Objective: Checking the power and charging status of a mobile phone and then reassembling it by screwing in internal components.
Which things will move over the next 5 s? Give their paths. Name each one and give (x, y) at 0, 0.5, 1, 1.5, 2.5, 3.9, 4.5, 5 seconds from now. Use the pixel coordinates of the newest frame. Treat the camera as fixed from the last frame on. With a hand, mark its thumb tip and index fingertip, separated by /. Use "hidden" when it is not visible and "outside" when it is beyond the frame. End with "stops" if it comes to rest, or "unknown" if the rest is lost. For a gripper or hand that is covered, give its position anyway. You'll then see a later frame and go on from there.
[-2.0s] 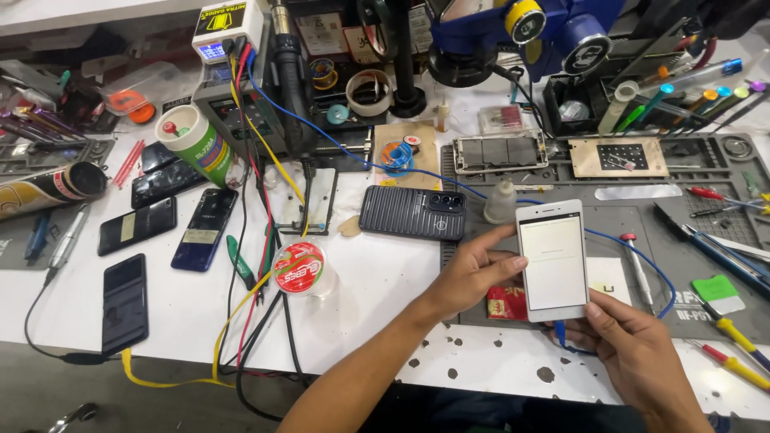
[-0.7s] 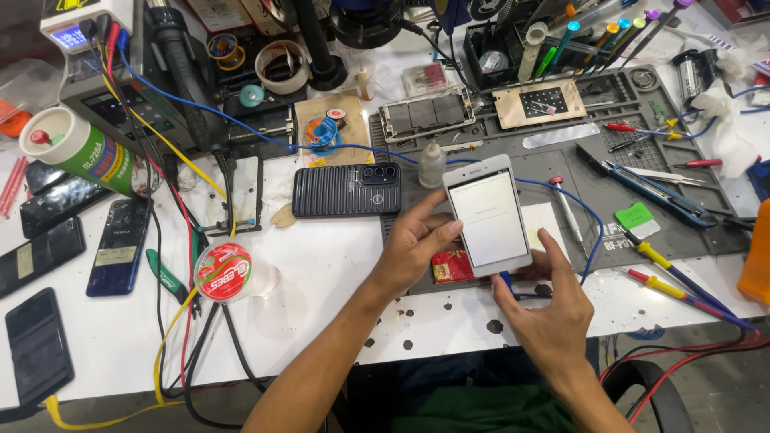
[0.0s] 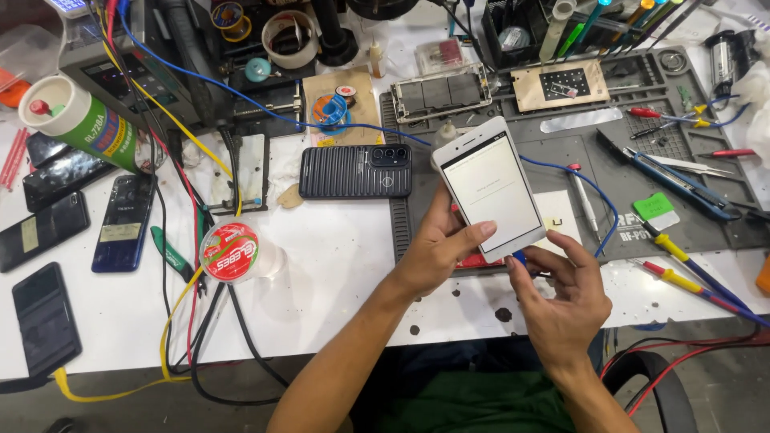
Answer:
white smartphone with open back: (488, 190) (490, 194) (482, 197) (477, 192) (470, 190) stops
left hand: (490, 227)/(479, 171) (491, 232)/(477, 177) (496, 240)/(482, 193) (510, 238)/(503, 215) (510, 228)/(504, 213) stops
right hand: (512, 263)/(553, 236) (520, 249)/(519, 249) (515, 247)/(511, 242) (519, 260)/(537, 235) (526, 244)/(534, 232) stops

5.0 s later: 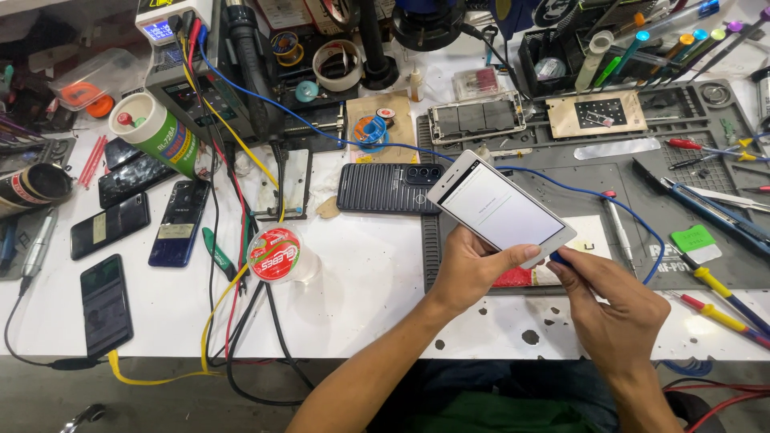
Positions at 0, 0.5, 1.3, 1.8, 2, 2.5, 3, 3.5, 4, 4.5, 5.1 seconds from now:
white smartphone with open back: (500, 209) (501, 207) (501, 208) (502, 209) (502, 208) (504, 210) (521, 225) (527, 229) (550, 239) (537, 254) (535, 250)
left hand: (537, 247)/(532, 228) (536, 247)/(532, 229) (537, 246)/(531, 231) (538, 249)/(533, 230) (537, 248)/(532, 232) (538, 250)/(535, 231) (550, 267)/(550, 250) (552, 268)/(546, 254) (492, 238)/(489, 229) (471, 258)/(484, 252) (584, 311)/(585, 250)
right hand: (556, 264)/(564, 250) (554, 264)/(564, 250) (554, 266)/(567, 250) (554, 267)/(566, 251) (552, 267)/(567, 250) (554, 267)/(568, 251) (563, 268)/(568, 261) (567, 269)/(577, 247) (602, 256)/(611, 238) (602, 273)/(585, 260) (702, 219)/(704, 212)

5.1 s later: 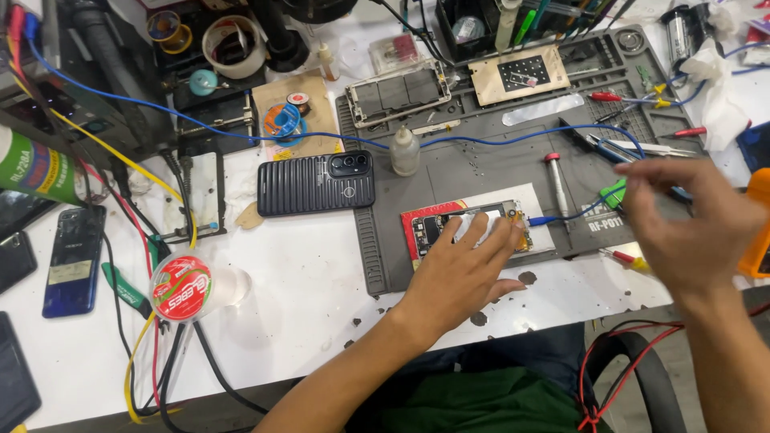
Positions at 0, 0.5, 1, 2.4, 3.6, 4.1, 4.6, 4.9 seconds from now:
small black speaker module: (575, 133) (570, 157) (525, 204) (521, 218) stops
silver screwdriver with red cap: (558, 188) (558, 188) (558, 188) (558, 188) (593, 126) (522, 111) (509, 109) (498, 116)
left hand: (522, 285)/(516, 224) (518, 277)/(511, 229) (520, 245)/(502, 197) (524, 250)/(515, 203) (506, 239)/(518, 232) (505, 235)/(513, 231) (523, 248)/(513, 230) (514, 238)/(516, 229)
right hand: (621, 178)/(622, 171) (591, 159)/(592, 164) (543, 220)/(539, 204) (648, 241)/(653, 232) (585, 134)/(624, 90) (522, 124)/(547, 89) (507, 120)/(528, 84) (495, 125)/(512, 88)

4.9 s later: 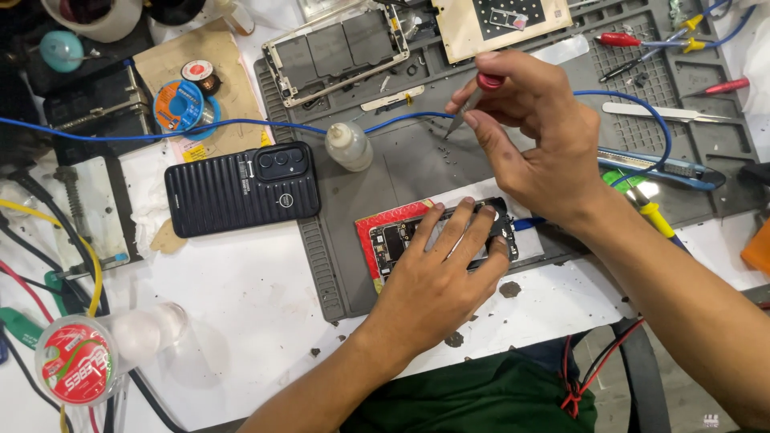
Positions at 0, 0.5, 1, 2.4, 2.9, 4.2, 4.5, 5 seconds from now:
silver screwdriver with red cap: (469, 106) (468, 105) (557, 139) (551, 223) (571, 217) (548, 223) (547, 225) (539, 223)
left hand: (494, 255)/(496, 245) (509, 265)/(499, 238) (467, 208)/(449, 183) (485, 210)/(480, 218) (520, 240)/(510, 216) (518, 242)/(503, 225) (518, 243)/(500, 228) (516, 253)/(499, 227)
right hand: (467, 113)/(488, 63) (467, 110)/(490, 61) (552, 143)/(625, 72) (538, 228)/(593, 205) (556, 221)/(602, 197) (535, 226)/(562, 206) (521, 234)/(562, 209) (516, 230)/(552, 203)

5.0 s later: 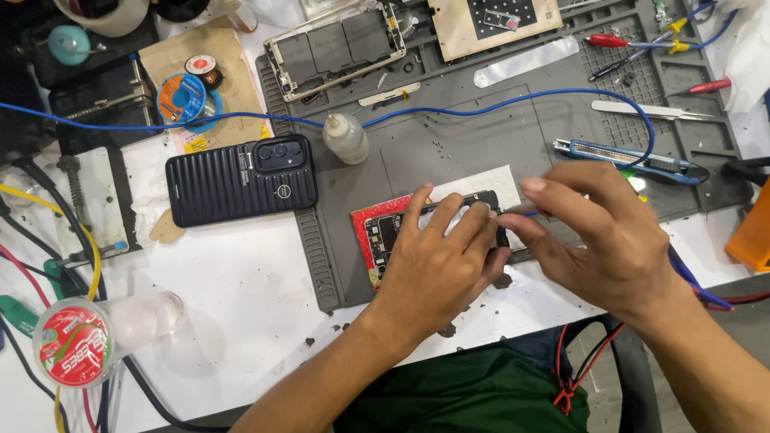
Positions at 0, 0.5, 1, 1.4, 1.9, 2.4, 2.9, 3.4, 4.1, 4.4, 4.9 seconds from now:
silver screwdriver with red cap: (525, 209) (529, 215) (532, 191) (489, 129) (539, 139) (556, 160) (536, 204) (538, 207) (545, 210) (542, 211) (536, 212)
left hand: (507, 246)/(490, 221) (501, 254)/(487, 224) (497, 257)/(486, 224) (500, 254)/(487, 216) (461, 204)/(459, 184) (472, 207)/(464, 209) (462, 204)/(456, 215) (463, 206)/(460, 214) (498, 246)/(486, 222) (497, 245)/(486, 223) (498, 246)/(483, 230)
right hand: (506, 221)/(538, 193) (513, 223)/(540, 191) (511, 197)/(545, 155) (468, 136)/(505, 83) (512, 144)/(584, 54) (527, 171)/(610, 89) (511, 214)/(575, 171) (516, 217)/(579, 179) (522, 213)/(564, 173) (522, 218)/(551, 176) (522, 221)/(547, 187)

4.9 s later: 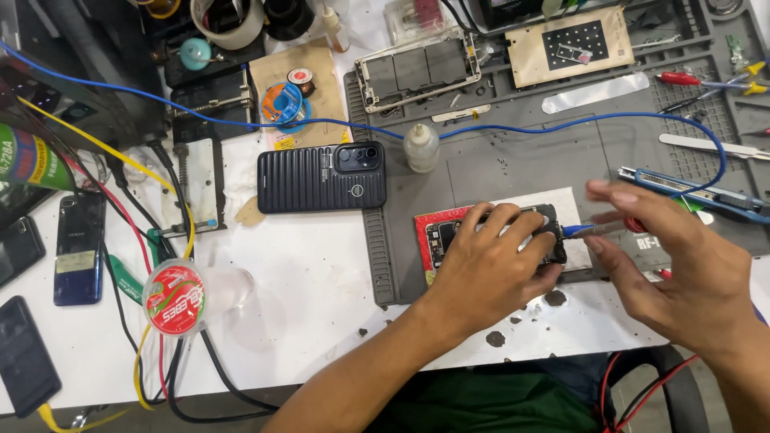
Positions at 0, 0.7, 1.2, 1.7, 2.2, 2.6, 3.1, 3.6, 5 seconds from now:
silver screwdriver with red cap: (603, 229) (607, 228) (603, 226) (564, 177) (573, 146) (557, 143) (600, 160) (611, 173) (583, 186)
left hand: (559, 259)/(544, 243) (548, 272)/(545, 237) (532, 277)/(543, 235) (513, 275)/(513, 235) (520, 266)/(517, 223) (518, 247)/(508, 214) (512, 205)/(514, 187) (531, 216)/(527, 195) (530, 226)/(537, 202)
right hand: (586, 237)/(617, 205) (587, 238)/(620, 197) (591, 231)/(623, 194) (612, 182)/(566, 160) (553, 160)/(600, 110) (537, 153)/(580, 102) (573, 175)/(650, 102) (581, 189)/(663, 125) (560, 198)/(597, 156)

